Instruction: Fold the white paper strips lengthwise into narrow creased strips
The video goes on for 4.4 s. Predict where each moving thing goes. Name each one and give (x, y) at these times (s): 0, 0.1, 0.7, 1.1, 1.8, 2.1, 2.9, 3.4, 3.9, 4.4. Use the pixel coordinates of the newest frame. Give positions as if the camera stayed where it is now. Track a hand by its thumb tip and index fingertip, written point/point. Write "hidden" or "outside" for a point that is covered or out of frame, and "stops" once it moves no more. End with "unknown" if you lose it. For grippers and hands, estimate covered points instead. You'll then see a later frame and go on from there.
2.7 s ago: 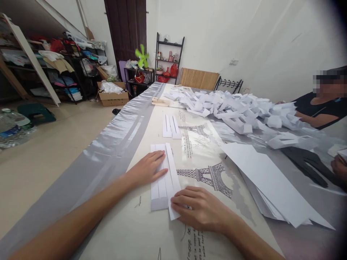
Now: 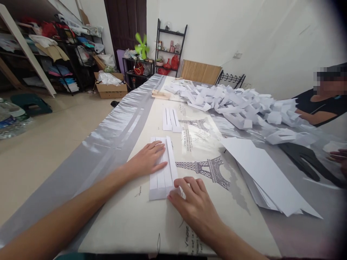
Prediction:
folded white paper strip: (171, 168) (171, 167) (170, 165) (170, 165) (169, 165) (169, 166) (166, 167) (172, 153) (185, 150) (180, 121)
folded white paper strip: (158, 168) (158, 168) (158, 168) (158, 168) (158, 168) (158, 168) (158, 168) (158, 168) (153, 173) (156, 160)
left hand: (167, 164)/(166, 152) (167, 163)/(166, 151) (171, 191)/(178, 187) (171, 191)/(177, 188) (170, 192)/(177, 187) (170, 197)/(177, 187) (172, 198)/(175, 187) unknown
right hand: (178, 192)/(175, 199) (177, 196)/(172, 198) (177, 204)/(170, 193) (178, 207)/(170, 193) (178, 212)/(171, 194) (178, 211)/(172, 194) (180, 200)/(178, 200) (180, 179)/(179, 182) (200, 174)/(193, 175) (182, 136)/(184, 137)

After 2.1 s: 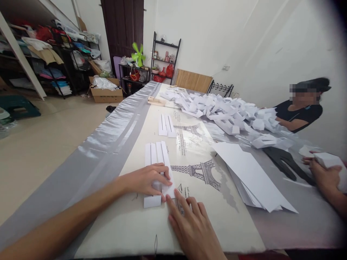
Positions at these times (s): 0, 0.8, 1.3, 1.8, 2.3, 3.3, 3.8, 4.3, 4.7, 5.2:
folded white paper strip: (165, 168) (163, 169) (169, 157) (180, 154) (176, 127) stops
folded white paper strip: (152, 172) (152, 172) (152, 172) (149, 176) (152, 164) (155, 161) (152, 165) (145, 171) (149, 177) (149, 175)
long white paper sheet: (248, 173) (248, 173) (248, 173) (248, 173) (248, 173) (248, 171) (206, 171) (172, 172) (173, 179) (172, 180)
right hand: (173, 213)/(168, 196) (176, 202)/(174, 201) (175, 181)/(175, 184) (194, 176)/(187, 178) (177, 141)/(179, 142) (236, 174)/(235, 180) (207, 153)/(205, 155) (179, 165)/(184, 170) (175, 168)/(172, 156) (167, 173)/(163, 162)

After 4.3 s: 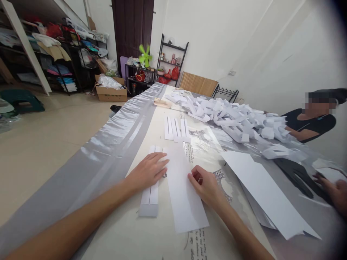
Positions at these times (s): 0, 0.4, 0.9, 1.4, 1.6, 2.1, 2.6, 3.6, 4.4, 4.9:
folded white paper strip: (152, 179) (156, 188) (159, 188) stops
long white paper sheet: (183, 184) (185, 193) (183, 194) (182, 194) (182, 194) (182, 194) stops
left hand: (165, 168)/(168, 164) (172, 180)/(174, 172) (170, 174)/(169, 170) (169, 175)/(169, 170) (170, 175)/(169, 169) (172, 175)/(171, 166) (171, 175)/(171, 166) (172, 175)/(172, 166) (167, 167)/(176, 163) (172, 169)/(176, 160)
right hand: (189, 174)/(194, 180) (186, 178)/(181, 164) (175, 183)/(171, 170) (173, 184)/(169, 170) (172, 184)/(169, 170) (172, 184)/(168, 169) (173, 183)/(168, 170) (184, 184)/(168, 170) (185, 188)/(171, 172) (197, 211)/(181, 191)

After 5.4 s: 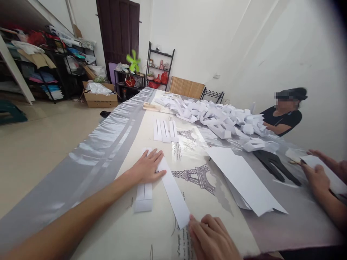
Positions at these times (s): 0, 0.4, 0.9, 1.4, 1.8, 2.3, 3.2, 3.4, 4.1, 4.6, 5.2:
long white paper sheet: (172, 188) (173, 190) (173, 190) (177, 182) (168, 183) (163, 169) (180, 191) stops
left hand: (166, 171)/(165, 154) (167, 174)/(165, 154) (167, 174)/(166, 161) (164, 168)/(161, 171) (167, 176)/(157, 184) (146, 160)/(140, 167) (161, 174)/(164, 167) (163, 175)/(166, 168) (163, 176)/(167, 168) (162, 176)/(166, 169) (162, 176)/(165, 171)

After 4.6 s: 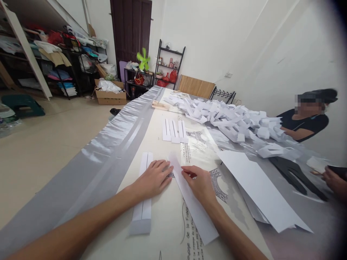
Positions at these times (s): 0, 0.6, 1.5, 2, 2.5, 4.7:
left hand: (171, 177)/(175, 170) (171, 178)/(175, 173) (173, 179)/(177, 164) (174, 178)/(175, 165) (174, 179)/(176, 163) (190, 187)/(180, 161)
right hand: (185, 171)/(180, 168) (179, 176)/(172, 166) (175, 182)/(170, 167) stops

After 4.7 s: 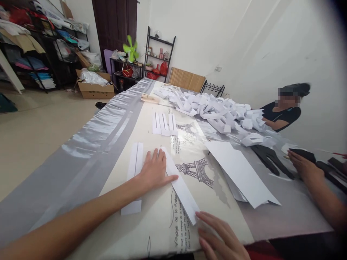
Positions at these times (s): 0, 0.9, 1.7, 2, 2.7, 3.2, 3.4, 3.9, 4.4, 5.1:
long white paper sheet: (178, 183) (173, 173) (178, 183) (177, 183) (186, 170) (174, 171) (176, 180) (175, 183) stops
left hand: (179, 177)/(169, 153) (163, 150)/(162, 139) (168, 177)/(176, 169) (169, 178)/(175, 170) (164, 167)/(167, 171) (167, 168)/(163, 178) (161, 168)/(161, 164) (158, 169)/(162, 164) (157, 170)/(163, 164) (157, 167)/(160, 156)

